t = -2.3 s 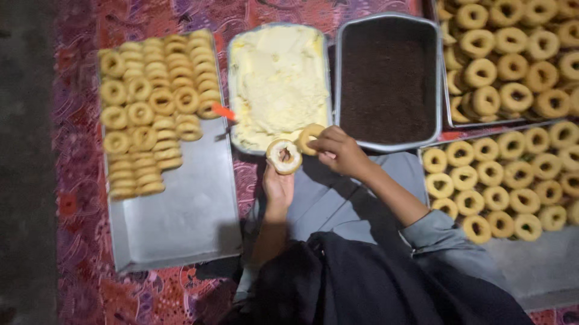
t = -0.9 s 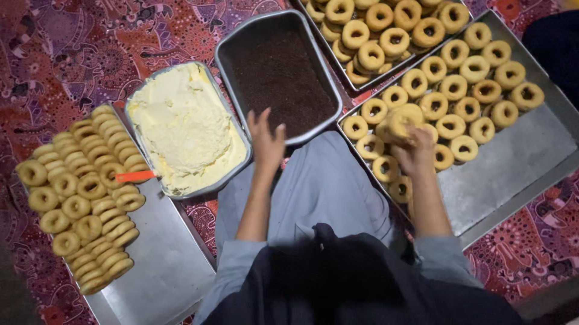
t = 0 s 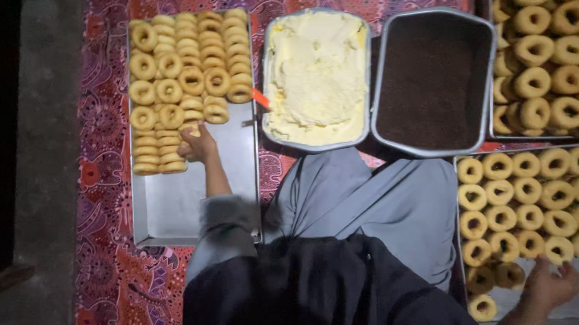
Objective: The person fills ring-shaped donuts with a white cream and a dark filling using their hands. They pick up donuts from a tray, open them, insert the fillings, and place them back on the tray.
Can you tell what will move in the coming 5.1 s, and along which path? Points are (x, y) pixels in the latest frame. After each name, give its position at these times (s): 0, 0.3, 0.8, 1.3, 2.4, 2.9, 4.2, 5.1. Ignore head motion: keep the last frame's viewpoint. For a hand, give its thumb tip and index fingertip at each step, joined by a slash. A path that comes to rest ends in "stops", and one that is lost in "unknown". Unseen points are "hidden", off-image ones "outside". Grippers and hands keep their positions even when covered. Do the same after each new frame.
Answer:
ring donut 3: (190, 133) (211, 154) (298, 179) (297, 151) (297, 152) (383, 124) (534, 263) hidden
ring donut 4: hidden hidden (306, 172) (309, 112) (303, 139) (435, 107) (547, 259) hidden
left hand: (203, 130)/(182, 133) (213, 158)/(205, 156) (284, 170)/(289, 167) (301, 154)/(293, 147) (284, 153)/(295, 141) (372, 119)/(377, 116) (366, 134)/(368, 130) (363, 180)/(354, 152)
right hand: (536, 252)/(562, 254) (418, 175)/(424, 165) (310, 185)/(314, 168) (315, 120)/(310, 110) (319, 147)/(313, 138) (418, 117)/(421, 112) (545, 264)/(547, 259) (494, 178)/(505, 168)

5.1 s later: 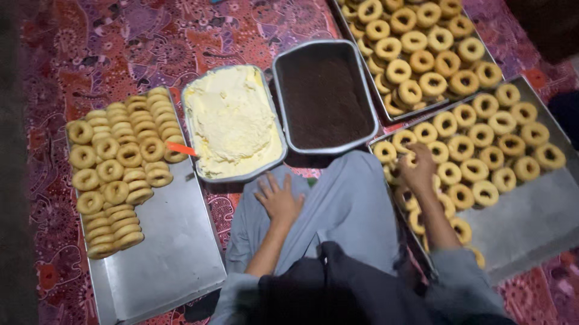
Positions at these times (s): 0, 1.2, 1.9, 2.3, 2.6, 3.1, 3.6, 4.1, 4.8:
ring donut 14: hidden hidden hidden hidden (165, 186) (169, 172) stops
left hand: (302, 196)/(286, 174) (304, 192)/(299, 182) (93, 219)/(73, 242) (129, 209)/(99, 216) (181, 191)/(164, 186) (107, 200)/(76, 213) (177, 215)/(161, 208) (196, 228)/(180, 226) (202, 242)/(193, 233)
right hand: (405, 157)/(408, 147) (323, 114)/(323, 101) (339, 129)/(336, 127) (315, 130)/(311, 129) (302, 138)/(299, 138) (344, 141)/(340, 143) (319, 143)/(318, 145) (341, 149)/(340, 149) (219, 222)/(208, 213)

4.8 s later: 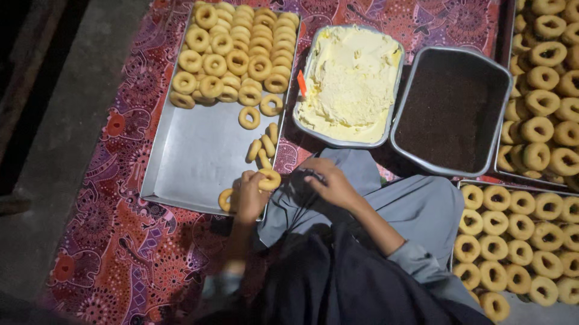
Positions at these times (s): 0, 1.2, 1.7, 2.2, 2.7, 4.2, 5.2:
ring donut 5: (268, 180) (316, 140) (355, 106) (355, 145) (470, 156) outside (545, 316)
ring donut 6: hidden (304, 161) (315, 154) (334, 159) (430, 138) hidden hidden
ring donut 7: hidden (254, 203) (254, 203) (254, 203) (254, 203) (254, 203) (261, 193)
ring donut 8: (229, 200) (229, 200) (229, 200) (229, 200) (229, 200) (229, 200) (249, 191)
left hand: (269, 188)/(267, 175) (293, 150)/(310, 143) (299, 152)/(313, 141) (321, 150)/(336, 143) (425, 142)/(424, 131) (276, 174)/(276, 169) (265, 191)/(257, 182)
right hand: (308, 182)/(303, 169) (332, 146)/(328, 135) (339, 137)/(336, 123) (360, 161)/(361, 148) (459, 167)/(461, 158) (538, 321)/(533, 315) (379, 199)/(386, 185)

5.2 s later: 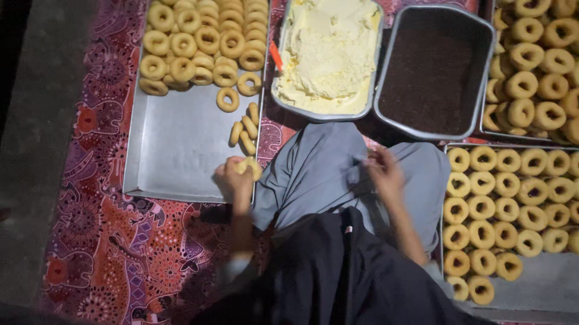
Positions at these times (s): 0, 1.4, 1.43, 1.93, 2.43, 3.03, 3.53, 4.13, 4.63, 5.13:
ring donut 7: (251, 169) (292, 116) (297, 113) (339, 113) (455, 107) (453, 92) outside outside (572, 250) (572, 250)
ring donut 8: (239, 168) (289, 131) (293, 131) (324, 128) (416, 103) (428, 104) (567, 294) hidden hidden hidden
ring donut 9: (247, 143) (247, 143) (247, 143) (247, 143) (247, 143) (247, 143) (247, 143) (247, 143) (285, 162) (291, 141)
ring donut 10: (235, 134) (235, 134) (235, 134) (235, 134) (235, 134) (235, 134) (235, 134) (235, 134) (288, 179) (300, 151)
left hand: (254, 167)/(245, 159) (283, 124)/(295, 114) (284, 125)/(294, 115) (314, 123)/(322, 113) (412, 103)/(410, 101) (413, 99)/(419, 99) (376, 132)/(374, 128) (247, 142)/(214, 134) (286, 177)/(284, 158) (291, 139)/(284, 136)
right hand: (369, 166)/(375, 152) (308, 122)/(306, 110) (309, 121)/(308, 108) (346, 131)/(346, 118) (455, 119)/(451, 110) (451, 103)/(453, 95) (576, 286)/(578, 283) (552, 252)/outside (320, 156)/(322, 134) (304, 159)/(307, 144)

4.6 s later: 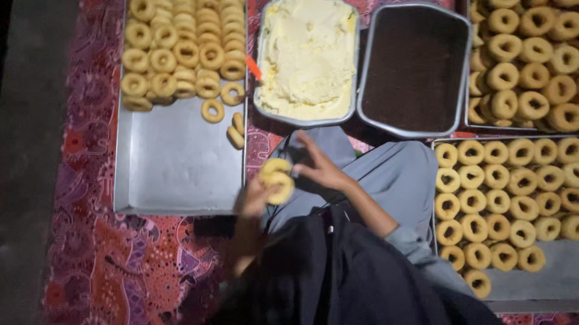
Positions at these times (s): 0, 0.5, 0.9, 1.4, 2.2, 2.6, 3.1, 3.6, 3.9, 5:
metal tray of plain donuts: (183, 99) (183, 99) (183, 99) (183, 99) (183, 99) (183, 99) (183, 99) (183, 99) (184, 101) (191, 145)
ring donut 9: (275, 171) (279, 150) (282, 137) (290, 133) (324, 131) (399, 105) (396, 114) (540, 234) (570, 288) hidden
ring donut 10: (279, 188) (288, 160) (308, 86) (311, 89) (341, 117) (420, 118) (408, 103) (547, 230) (574, 284) (559, 258)
ring donut 11: (235, 137) (235, 137) (235, 137) (235, 137) (235, 137) (235, 137) (235, 137) (235, 137) (235, 137) (284, 172)
ring donut 12: (239, 124) (239, 124) (239, 124) (239, 124) (239, 124) (239, 124) (239, 124) (239, 124) (239, 124) (286, 163)
left hand: (277, 186)/(273, 167) (279, 148)/(273, 145) (262, 133)/(279, 127) (271, 131)/(287, 121) (314, 126)/(325, 120) (397, 110)/(392, 106) (391, 104)/(400, 97) (292, 133)/(284, 127) (247, 188)/(236, 189) (286, 171)/(279, 160)
right hand: (307, 164)/(308, 141) (291, 169)/(293, 153) (308, 108)/(303, 102) (306, 107)/(304, 99) (351, 129)/(349, 118) (437, 115)/(432, 111) (433, 99)/(451, 87) (556, 239)/(552, 232) outside (359, 163)/(361, 142)

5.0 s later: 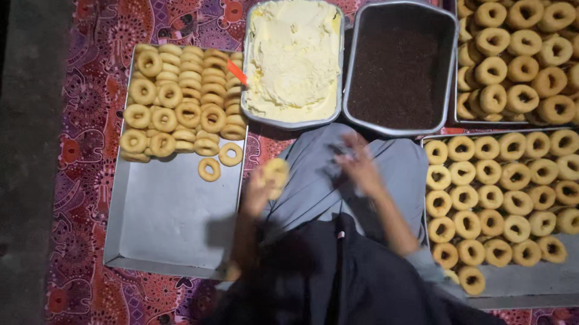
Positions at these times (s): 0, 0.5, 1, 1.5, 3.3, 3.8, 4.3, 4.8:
ring donut 11: (274, 181) (276, 152) (264, 117) (274, 96) (542, 238) (507, 280) hidden hidden
ring donut 12: (275, 171) (268, 148) (264, 138) (270, 131) (533, 243) hidden hidden hidden
ring donut 13: (209, 169) (209, 169) (209, 169) (209, 169) (209, 169) (209, 169) (204, 166) (281, 165)
ring donut 14: (231, 154) (231, 154) (231, 154) (231, 154) (231, 154) (231, 154) (231, 154) (303, 157)
left hand: (275, 179)/(268, 169) (254, 144)/(268, 140) (246, 136)/(261, 126) (254, 135)/(266, 124) (337, 124)/(338, 112) (233, 174)/(232, 170) (205, 159)/(195, 171) (278, 166)/(274, 155)
right hand: (346, 168)/(347, 147) (281, 173)/(276, 158) (277, 123)/(271, 114) (277, 117)/(275, 104) (532, 242)/(534, 236) (494, 268)/(493, 262) (506, 208)/(527, 203) (302, 162)/(305, 141)

